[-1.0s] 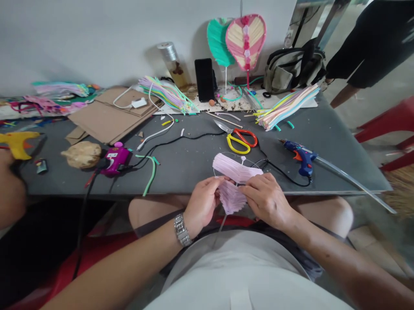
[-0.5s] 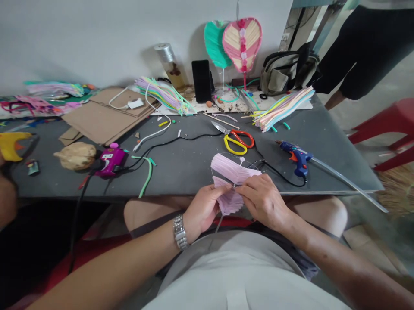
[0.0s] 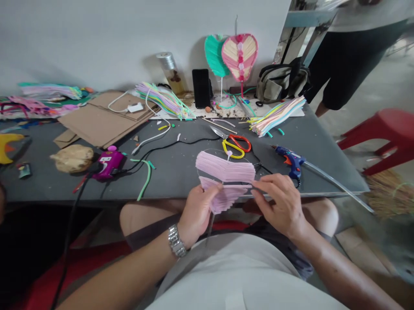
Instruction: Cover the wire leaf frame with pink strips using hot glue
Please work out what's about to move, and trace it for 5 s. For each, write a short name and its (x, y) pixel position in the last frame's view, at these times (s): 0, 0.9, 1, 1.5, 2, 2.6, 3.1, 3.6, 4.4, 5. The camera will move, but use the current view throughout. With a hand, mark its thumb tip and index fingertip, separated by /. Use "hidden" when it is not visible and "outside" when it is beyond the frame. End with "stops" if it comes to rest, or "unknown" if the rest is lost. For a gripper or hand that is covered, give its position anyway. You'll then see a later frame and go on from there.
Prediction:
left hand: (228, 183)/(227, 182) (228, 187)/(225, 186) (228, 187)/(225, 186) (228, 186)/(226, 182) (219, 186)/(225, 186) (224, 187)/(227, 186) (223, 188)/(225, 186) (222, 187)/(224, 186) (221, 187)/(223, 184) (213, 184)/(216, 180)
right hand: (255, 190)/(252, 188) (247, 190)/(248, 192) (247, 190)/(249, 192) (248, 186)/(251, 192) (247, 187)/(249, 193) (245, 188)/(248, 194) (244, 188)/(247, 194) (241, 189)/(247, 192) (243, 185)/(250, 192) (243, 182)/(250, 189)

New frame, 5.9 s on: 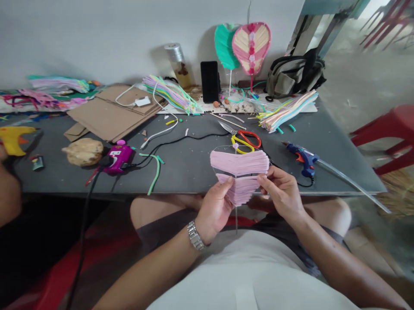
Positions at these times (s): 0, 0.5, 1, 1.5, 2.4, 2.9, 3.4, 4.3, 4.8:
wire leaf frame with pink strips: (238, 173) (232, 174) (230, 173) (229, 173) (232, 173) (227, 169) (219, 174) (232, 172) (231, 175)
blue hot glue gun: (304, 157) (304, 157) (304, 157) (304, 157) (304, 157) (304, 157) (302, 158) (274, 143) (275, 146)
left hand: (236, 176)/(239, 174) (229, 176)/(232, 173) (228, 177)/(232, 174) (226, 177)/(229, 179) (233, 187)/(232, 186) (223, 179)/(227, 179) (218, 178)/(225, 176) (224, 172)/(246, 175) (205, 171)/(229, 167)
right hand: (257, 177)/(261, 184) (277, 175)/(275, 176) (250, 180)/(244, 180) (242, 214)/(231, 213) (240, 222)/(232, 214) (301, 166)/(310, 173) (306, 160)/(306, 164) (254, 150)/(258, 149) (254, 155)/(258, 151)

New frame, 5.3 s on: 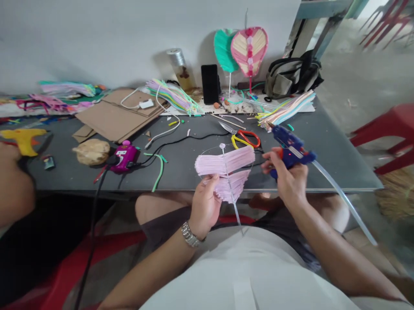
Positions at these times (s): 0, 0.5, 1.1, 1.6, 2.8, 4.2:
wire leaf frame with pink strips: (227, 171) (226, 172) (225, 171) (225, 172) (223, 178) (229, 183)
blue hot glue gun: (292, 149) (263, 204) (253, 205) (243, 211) (220, 270) (263, 241)
left hand: (222, 174)/(223, 172) (224, 174)/(224, 175) (221, 173)/(225, 170) (222, 174)/(222, 171) (220, 185)/(217, 178) (223, 188)/(229, 188)
right hand: (271, 154)/(271, 152) (260, 207)/(259, 203) (259, 204)/(259, 204) (262, 208)/(259, 208) (266, 226)/(265, 235) (265, 213)/(275, 223)

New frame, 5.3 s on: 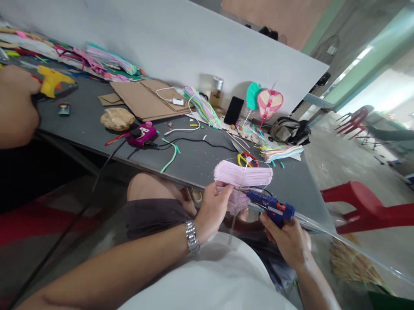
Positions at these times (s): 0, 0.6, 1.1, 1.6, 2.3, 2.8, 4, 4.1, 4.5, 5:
blue hot glue gun: (273, 208) (274, 207) (304, 212) (275, 197) stops
left hand: (238, 184)/(241, 186) (238, 184)/(239, 187) (239, 185)/(237, 186) (243, 187)/(241, 185) (245, 193)/(241, 189) (250, 199)/(247, 192) (253, 199)/(249, 192) (252, 199)/(249, 191) (250, 198)/(246, 193) (253, 197)/(249, 192)
right hand: (262, 213)/(269, 235) (261, 213)/(266, 229) (282, 212)/(278, 213) (256, 195)/(262, 198) (254, 195)/(260, 200) (255, 196)/(259, 199) (255, 196)/(258, 200) stops

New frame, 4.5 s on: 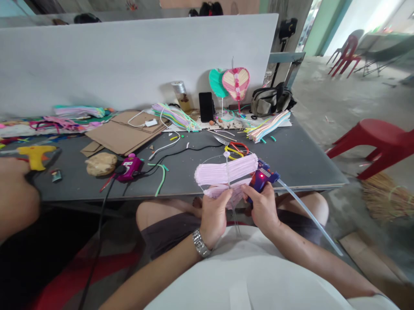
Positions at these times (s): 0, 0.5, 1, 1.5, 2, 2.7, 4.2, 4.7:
wire leaf frame with pink strips: (228, 179) (229, 178) (229, 178) (230, 178) (230, 178) (228, 175) (221, 176) (219, 177)
blue hot glue gun: (263, 176) (263, 178) (262, 177) (263, 178) (262, 178) hidden (246, 179) (234, 183)
left hand: (236, 188)/(232, 185) (237, 187)/(234, 183) (221, 184)/(220, 180) (221, 184)/(220, 181) (217, 183)/(220, 182) (215, 179)/(220, 180) (211, 176)/(215, 182) (208, 177)/(215, 183)

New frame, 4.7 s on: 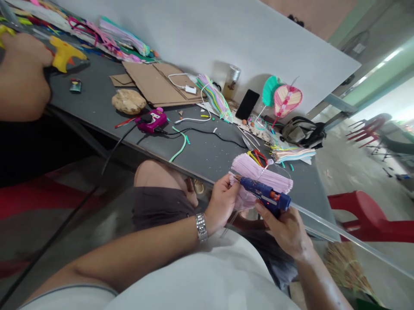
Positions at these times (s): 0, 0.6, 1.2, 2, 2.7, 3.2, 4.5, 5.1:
wire leaf frame with pink strips: (257, 182) (256, 181) (256, 180) (257, 181) (257, 181) (255, 180) (249, 181) (247, 180)
blue hot glue gun: (267, 195) (264, 192) (265, 192) (266, 193) (265, 192) (279, 193) (288, 158) (288, 156)
left hand: (249, 177)/(246, 184) (248, 180)/(245, 185) (251, 179)/(246, 184) (250, 181)/(247, 185) (250, 180)/(246, 185) (250, 181)/(247, 184) (243, 178)/(238, 182) (234, 176)/(234, 183)
right hand: (256, 203)/(253, 210) (253, 202)/(255, 217) (253, 203)/(255, 215) (255, 201)/(258, 219) (253, 200)/(264, 222) (265, 202)/(266, 212) (264, 164)/(265, 160) (265, 161)/(266, 159)

